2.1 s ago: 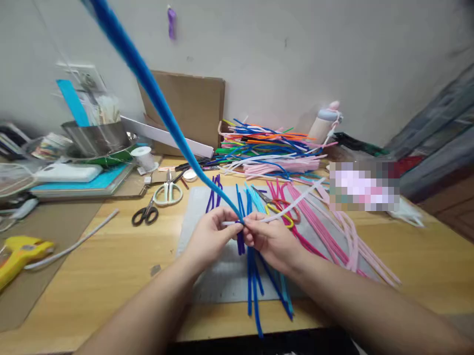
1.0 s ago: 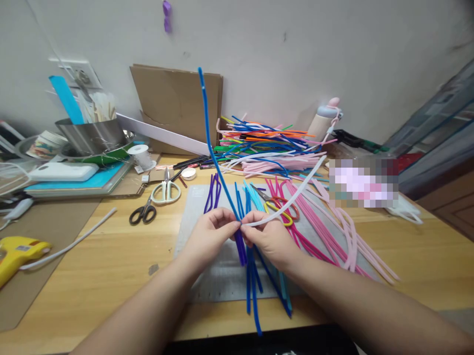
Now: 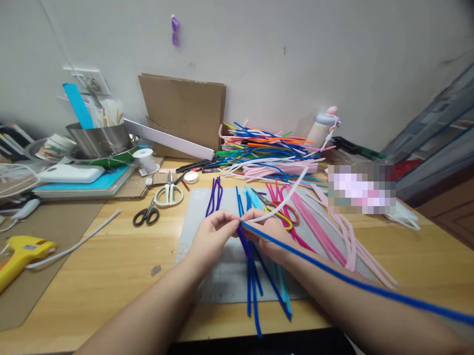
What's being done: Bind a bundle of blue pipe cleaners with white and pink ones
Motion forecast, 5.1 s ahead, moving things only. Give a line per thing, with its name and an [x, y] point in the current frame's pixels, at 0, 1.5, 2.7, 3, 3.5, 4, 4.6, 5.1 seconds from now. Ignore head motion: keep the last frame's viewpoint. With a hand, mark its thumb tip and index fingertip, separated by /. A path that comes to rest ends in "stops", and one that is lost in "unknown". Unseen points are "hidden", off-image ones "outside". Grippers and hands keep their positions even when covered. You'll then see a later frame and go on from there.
blue, purple and white pipe cleaner bundle: [241, 225] [242, 236] [237, 237] [240, 231] [243, 229] [236, 229] [231, 224] [231, 226]
left hand: [242, 220]/[239, 223] [243, 231]/[242, 237] [239, 228]/[238, 234] [237, 218]/[239, 222] [242, 224]/[242, 225] [233, 217]/[234, 222] [228, 211]/[227, 217] [230, 212]/[228, 218]
right hand: [242, 223]/[244, 224] [243, 230]/[244, 227] [238, 236]/[239, 239] [241, 229]/[244, 233] [242, 231]/[244, 238] [237, 237]/[238, 240] [239, 236]/[246, 244] [237, 231]/[241, 238]

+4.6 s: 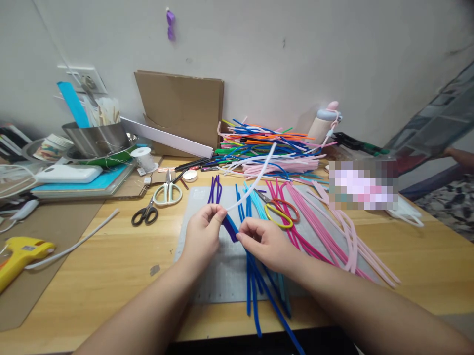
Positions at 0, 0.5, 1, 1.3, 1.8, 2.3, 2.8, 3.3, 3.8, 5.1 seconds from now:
blue, purple and white pipe cleaner bundle: [230, 224] [229, 225] [244, 225] [242, 225] [243, 226] [242, 224] [236, 224] [230, 220] [228, 208] [226, 207]
left hand: [226, 210]/[225, 216] [228, 211]/[226, 218] [245, 221]/[243, 222] [245, 224]/[239, 221] [244, 224]/[239, 224] [239, 219]/[235, 221] [235, 213]/[232, 214] [227, 210]/[224, 208] [236, 215]/[234, 218] [239, 218]/[236, 223]
right hand: [238, 236]/[245, 244] [236, 231]/[240, 237] [248, 212]/[249, 214] [244, 219]/[247, 219] [245, 225]/[246, 228] [245, 220]/[247, 221] [238, 228]/[240, 228] [236, 231]/[237, 234] [240, 222]/[242, 225] [239, 224]/[241, 223]

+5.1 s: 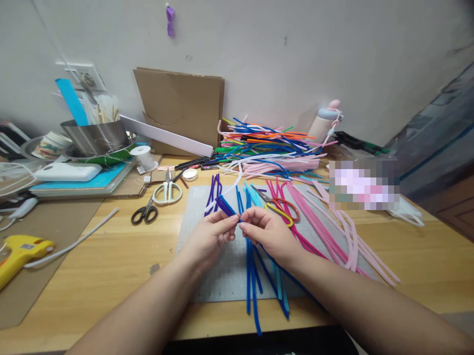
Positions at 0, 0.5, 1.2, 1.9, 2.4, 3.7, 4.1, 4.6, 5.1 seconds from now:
blue, purple and white pipe cleaner bundle: [226, 206] [226, 206] [229, 208] [225, 205] [232, 217] [237, 212] [239, 218] [230, 211] [230, 212]
left hand: [239, 217]/[237, 222] [238, 218]/[237, 219] [240, 222]/[240, 226] [238, 222]/[241, 224] [248, 232]/[247, 227] [245, 229]/[246, 219] [244, 225]/[242, 227] [239, 219]/[238, 220] [239, 219]/[239, 221]
right hand: [239, 223]/[242, 222] [240, 225]/[242, 223] [242, 227]/[243, 229] [247, 231]/[256, 237] [246, 227]/[252, 234] [243, 228]/[250, 233] [244, 235]/[252, 238] [239, 231]/[239, 237] [239, 230]/[239, 234]

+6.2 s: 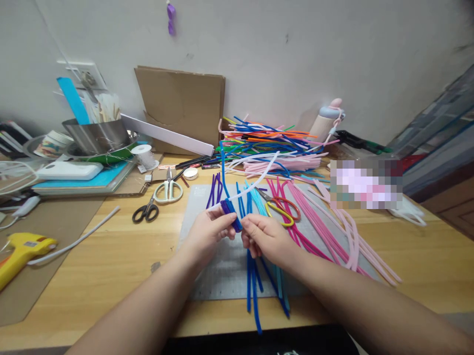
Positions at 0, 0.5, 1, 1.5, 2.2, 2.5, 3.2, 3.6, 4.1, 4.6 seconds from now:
blue, purple and white pipe cleaner bundle: [230, 210] [230, 211] [233, 211] [232, 214] [235, 216] [234, 216] [239, 223] [242, 227] [241, 223] [242, 219]
right hand: [242, 221]/[243, 237] [239, 226]/[238, 237] [240, 225]/[235, 241] [245, 220]/[241, 241] [238, 228]/[242, 246] [237, 231]/[244, 249] [241, 221]/[240, 217] [243, 219]/[243, 220] [243, 217]/[246, 222] [250, 218]/[245, 218]

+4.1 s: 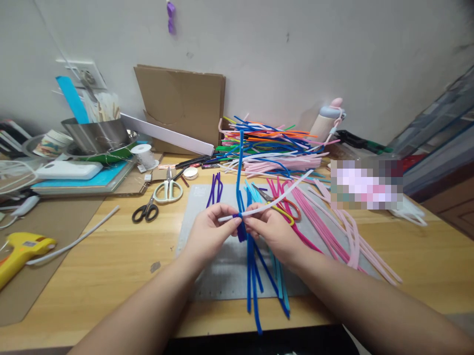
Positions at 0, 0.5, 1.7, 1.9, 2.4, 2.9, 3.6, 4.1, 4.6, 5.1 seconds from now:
blue, purple and white pipe cleaner bundle: [241, 223] [242, 219] [232, 219] [232, 221] [232, 220] [235, 217] [235, 218] [237, 218] [243, 224] [244, 230]
left hand: [244, 220]/[237, 216] [243, 222]/[240, 216] [230, 208]/[229, 210] [230, 208]/[227, 207] [232, 209]/[228, 208] [235, 212]/[227, 204] [238, 215]/[238, 217] [243, 219]/[240, 222] [249, 228]/[247, 229] [250, 233]/[246, 236]
right hand: [243, 217]/[246, 222] [250, 218]/[245, 218] [251, 225]/[251, 234] [241, 230]/[239, 239] [237, 237]/[238, 242] [236, 231]/[237, 239] [238, 233]/[240, 243] [254, 223]/[258, 233] [248, 220]/[246, 218] [250, 225]/[247, 224]

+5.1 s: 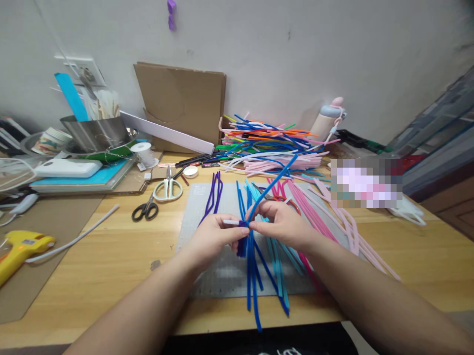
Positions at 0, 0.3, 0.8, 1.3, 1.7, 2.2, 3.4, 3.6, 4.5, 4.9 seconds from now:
blue, purple and white pipe cleaner bundle: [244, 229] [244, 229] [243, 227] [246, 229] [244, 229] [244, 227] [235, 218] [234, 216] [234, 207] [229, 206]
left hand: [251, 231]/[247, 235] [249, 232]/[247, 236] [248, 229]/[245, 235] [249, 232]/[248, 234] [251, 230]/[247, 236] [248, 227]/[245, 236] [237, 213]/[236, 214] [232, 208]/[228, 206] [241, 214]/[239, 211] [237, 212]/[235, 214]
right hand: [251, 224]/[247, 223] [252, 224]/[248, 223] [253, 226]/[249, 225] [254, 231]/[251, 226] [250, 228]/[251, 227] [250, 224]/[249, 224] [257, 216]/[254, 219] [242, 225]/[237, 227] [244, 216]/[239, 228] [244, 215]/[244, 220]

